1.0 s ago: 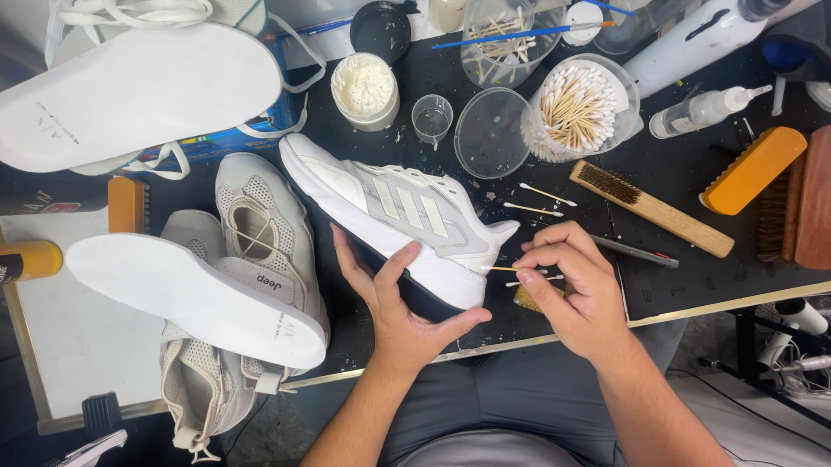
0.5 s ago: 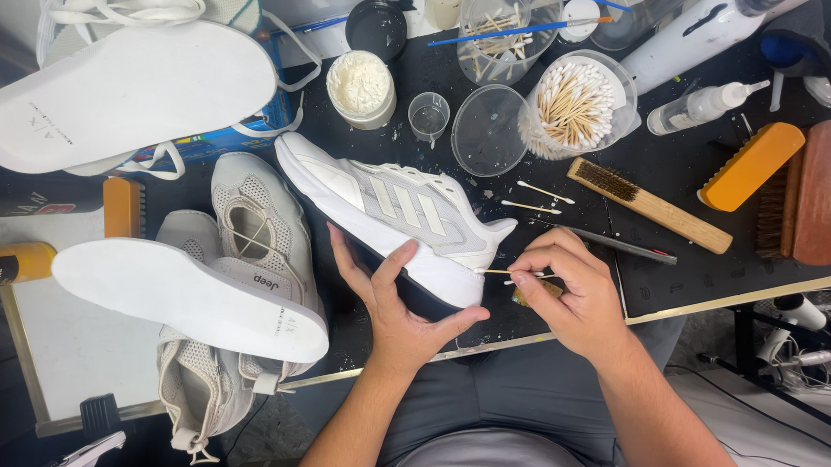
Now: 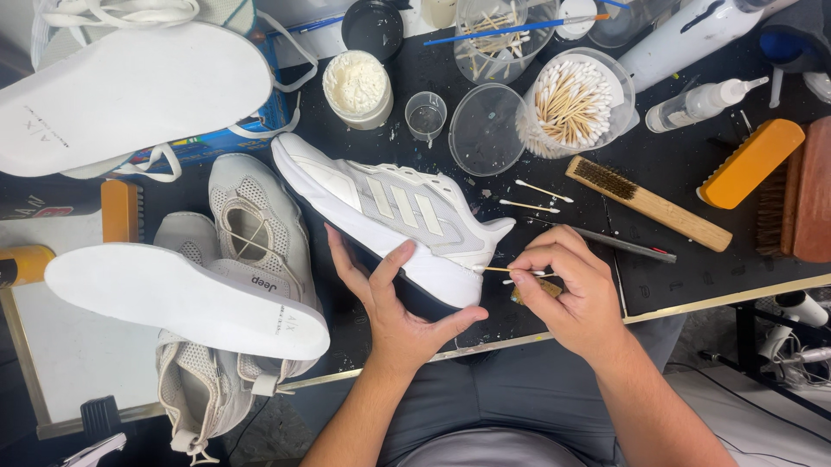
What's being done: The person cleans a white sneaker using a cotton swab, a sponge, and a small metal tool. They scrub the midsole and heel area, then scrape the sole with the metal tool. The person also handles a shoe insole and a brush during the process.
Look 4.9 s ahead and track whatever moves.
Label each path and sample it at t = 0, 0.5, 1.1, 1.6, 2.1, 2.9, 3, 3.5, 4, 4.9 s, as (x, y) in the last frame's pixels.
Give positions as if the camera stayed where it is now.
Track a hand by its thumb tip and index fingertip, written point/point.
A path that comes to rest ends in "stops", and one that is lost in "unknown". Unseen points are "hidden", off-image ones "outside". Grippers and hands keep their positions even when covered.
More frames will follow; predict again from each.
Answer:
wooden cotton swab: (505, 270) (505, 272) (509, 271) (510, 266) (528, 259) (528, 263) (529, 262) (520, 261) (510, 268) (506, 264)
white shoe insole: (187, 300) (187, 300) (187, 300) (187, 300) (363, 395) (291, 438) (298, 451) (88, 60) (122, 17) (98, 66)
left hand: (487, 314)/(403, 243) (487, 313)/(403, 243) (488, 315)/(404, 243) (487, 317)/(403, 242) (487, 353)/(404, 275) (364, 427)/(355, 407) (318, 421)/(305, 402) (69, 220)/(54, 232) (121, 110)/(99, 82) (317, 328)/(300, 275)
right hand: (515, 275)/(517, 268) (512, 277)/(514, 269) (518, 276)/(523, 266) (516, 271)/(520, 262) (528, 264)/(534, 254) (524, 270)/(525, 259) (524, 270)/(526, 259) (518, 269)/(520, 258) (511, 277)/(509, 264) (517, 271)/(512, 260)

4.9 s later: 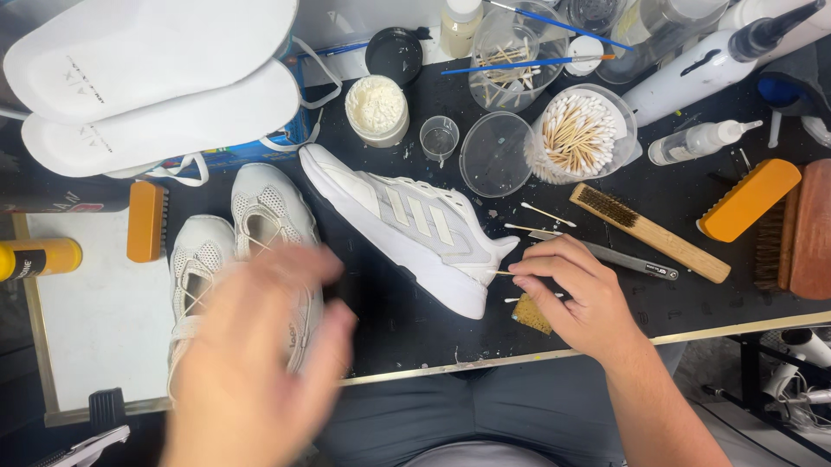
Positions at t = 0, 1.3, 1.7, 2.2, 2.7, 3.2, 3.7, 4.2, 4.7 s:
wooden cotton swab: (512, 274) (449, 295) (445, 296) (446, 303) (452, 309) (454, 307) (457, 309) stops
left hand: (335, 324)/(322, 272) (410, 287)/(341, 223) stops
right hand: (522, 281)/(518, 270) (463, 307)/(450, 294) (465, 307)/(450, 294) (471, 317)/(452, 302) (478, 319)/(459, 307) (482, 315)/(462, 302) (490, 317)/(467, 304) (488, 318)/(468, 303) (486, 327)/(465, 309)

